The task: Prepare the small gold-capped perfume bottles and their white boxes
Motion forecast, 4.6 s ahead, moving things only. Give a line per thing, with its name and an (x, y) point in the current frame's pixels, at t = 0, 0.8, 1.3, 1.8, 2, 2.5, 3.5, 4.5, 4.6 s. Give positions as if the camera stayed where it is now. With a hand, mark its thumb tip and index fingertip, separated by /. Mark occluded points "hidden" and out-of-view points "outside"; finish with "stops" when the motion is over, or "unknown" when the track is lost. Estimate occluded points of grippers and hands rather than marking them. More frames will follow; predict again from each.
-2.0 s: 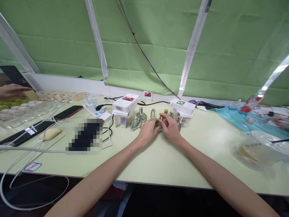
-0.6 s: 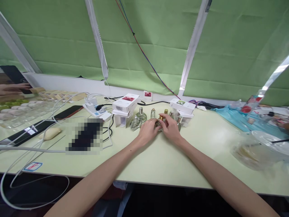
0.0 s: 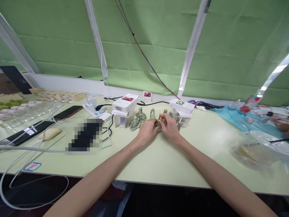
right hand: (160, 120)/(159, 117) (159, 120)/(161, 119) (158, 119)/(163, 120) (161, 119)/(160, 118) (161, 119)/(160, 118) (160, 118)/(162, 120) (158, 118)/(163, 120) (167, 115)/(166, 117) (167, 115)/(167, 118)

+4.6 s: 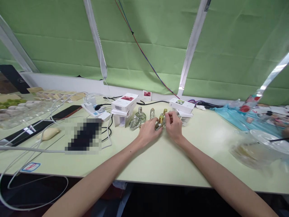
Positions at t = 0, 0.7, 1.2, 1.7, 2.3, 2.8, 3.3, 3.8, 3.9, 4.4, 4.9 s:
gold perfume cap: (161, 119) (158, 120) (159, 118) (161, 117) (160, 116) (161, 114) stops
left hand: (161, 127)/(158, 125) (163, 128)/(158, 121) (164, 128)/(157, 115) (162, 130)/(159, 115) (159, 128)/(157, 115) (157, 127)/(158, 114) (158, 129)/(158, 115) (156, 124)/(155, 114) (152, 120)/(153, 112) (145, 116)/(150, 113) (157, 121)/(159, 121)
right hand: (167, 114)/(166, 117) (167, 115)/(169, 124) (166, 114)/(169, 124) (166, 115)/(168, 124) (166, 115)/(169, 125) (165, 116)/(169, 125) (164, 116)/(168, 125) (160, 118)/(166, 127) (159, 119)/(165, 127) (159, 121)/(162, 127) (160, 121)/(159, 125)

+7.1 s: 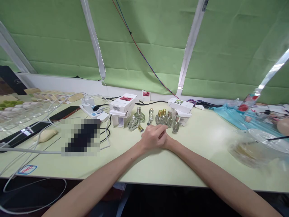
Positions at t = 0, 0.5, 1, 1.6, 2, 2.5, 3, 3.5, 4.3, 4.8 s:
textured clear glass perfume bottle: (133, 123) (133, 123) (133, 123) (133, 122) hidden hidden hidden (155, 123) (156, 122) (157, 125)
gold perfume cap: (140, 128) (140, 128) hidden hidden hidden (147, 128) hidden hidden (162, 118) (162, 117)
silver spray nozzle: (149, 123) (149, 123) (149, 123) (149, 123) (149, 123) (149, 123) (151, 124) (157, 119) stops

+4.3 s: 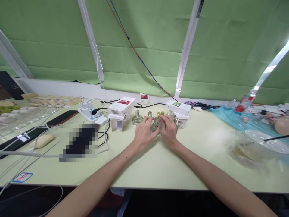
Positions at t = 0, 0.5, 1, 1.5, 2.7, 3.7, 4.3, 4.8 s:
left hand: (157, 126)/(155, 121) (156, 136)/(152, 128) (159, 134)/(155, 131) (161, 133)/(157, 132) (158, 131)/(155, 130) stops
right hand: (164, 120)/(158, 117) (162, 119)/(158, 118) (163, 120)/(158, 116) (162, 120)/(159, 119) (159, 122)/(157, 123) (158, 122)/(157, 123) (158, 122)/(158, 124) (157, 122)/(158, 125)

